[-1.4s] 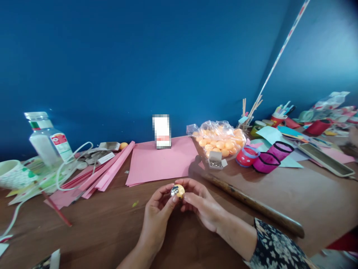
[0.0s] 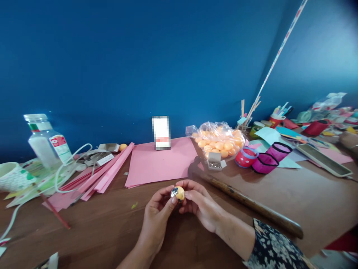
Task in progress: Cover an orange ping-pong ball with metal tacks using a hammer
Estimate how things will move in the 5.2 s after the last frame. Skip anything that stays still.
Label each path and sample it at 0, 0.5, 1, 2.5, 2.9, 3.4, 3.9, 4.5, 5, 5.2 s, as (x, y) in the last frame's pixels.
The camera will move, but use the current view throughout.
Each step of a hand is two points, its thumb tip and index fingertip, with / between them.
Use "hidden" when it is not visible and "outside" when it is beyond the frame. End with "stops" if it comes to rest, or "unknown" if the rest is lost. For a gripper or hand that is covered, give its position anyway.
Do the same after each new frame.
right hand: (183, 195)/(179, 187) (183, 195)/(180, 187) (180, 198)/(179, 187) (180, 191)/(179, 189) (182, 187)/(179, 189) (183, 187)/(181, 189) stops

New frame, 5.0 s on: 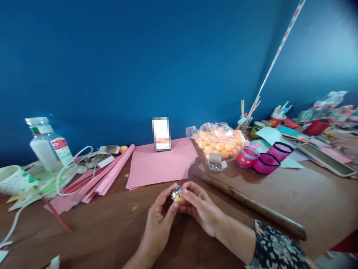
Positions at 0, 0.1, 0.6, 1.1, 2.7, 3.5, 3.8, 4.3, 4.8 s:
left hand: (177, 202)/(175, 185) (178, 203)/(175, 185) (177, 202)/(176, 185) (176, 201)/(174, 184) (170, 194)/(169, 182) stops

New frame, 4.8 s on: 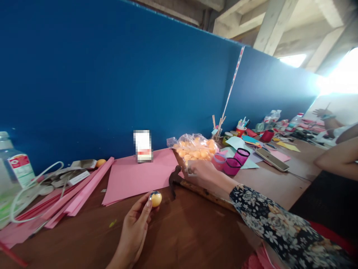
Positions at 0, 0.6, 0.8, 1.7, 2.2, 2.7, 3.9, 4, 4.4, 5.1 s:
right hand: (195, 170)/(197, 174) (191, 167)/(189, 169) (169, 189)/(169, 191) (162, 201)/(162, 200) (162, 202)/(163, 202) (161, 202)/(163, 204) stops

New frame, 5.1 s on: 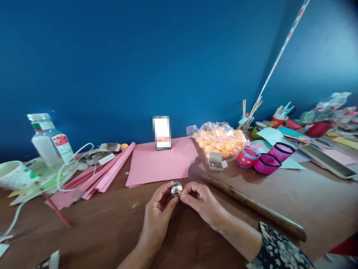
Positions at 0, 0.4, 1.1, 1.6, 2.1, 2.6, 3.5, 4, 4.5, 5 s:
orange ping-pong ball partly covered with metal tacks: (177, 189) (176, 190) (176, 191) (178, 192) (177, 192) (178, 193) (178, 197) (178, 197) (177, 198) (178, 194)
left hand: (176, 197)/(172, 183) (176, 198)/(172, 185) (175, 199)/(172, 186) (178, 201)/(174, 186) (176, 197)/(174, 184) (171, 193)/(175, 183) (172, 193)/(180, 186) (174, 196)/(177, 185) (177, 198)/(179, 186) (176, 199)/(176, 183)
right hand: (181, 195)/(183, 198) (182, 197)/(184, 199) (182, 197)/(184, 199) (182, 197)/(187, 196) (180, 200)/(180, 186) (182, 200)/(180, 186) (183, 206)/(177, 191) (182, 205)/(178, 190) (180, 208)/(176, 192) (182, 202)/(179, 187)

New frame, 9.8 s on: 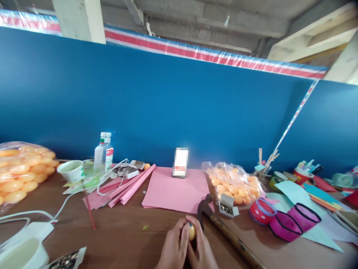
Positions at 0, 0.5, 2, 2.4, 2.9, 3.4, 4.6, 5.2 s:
orange ping-pong ball partly covered with metal tacks: (190, 231) (189, 231) (190, 229) (190, 230) (191, 229) (191, 229) (183, 222) (176, 226)
left hand: (189, 224)/(195, 226) (187, 226)/(194, 221) (191, 227)/(196, 220) (191, 227)/(196, 220) (187, 227)/(190, 222) (188, 224)/(192, 221) (186, 223)/(183, 211) (184, 221)/(184, 223)
right hand: (188, 237)/(189, 218) (187, 239)/(188, 220) (188, 238)/(189, 217) (188, 237)/(188, 218) (189, 236)/(189, 217) (188, 237)/(189, 216) (215, 221)/(213, 206) (231, 208)/(229, 211)

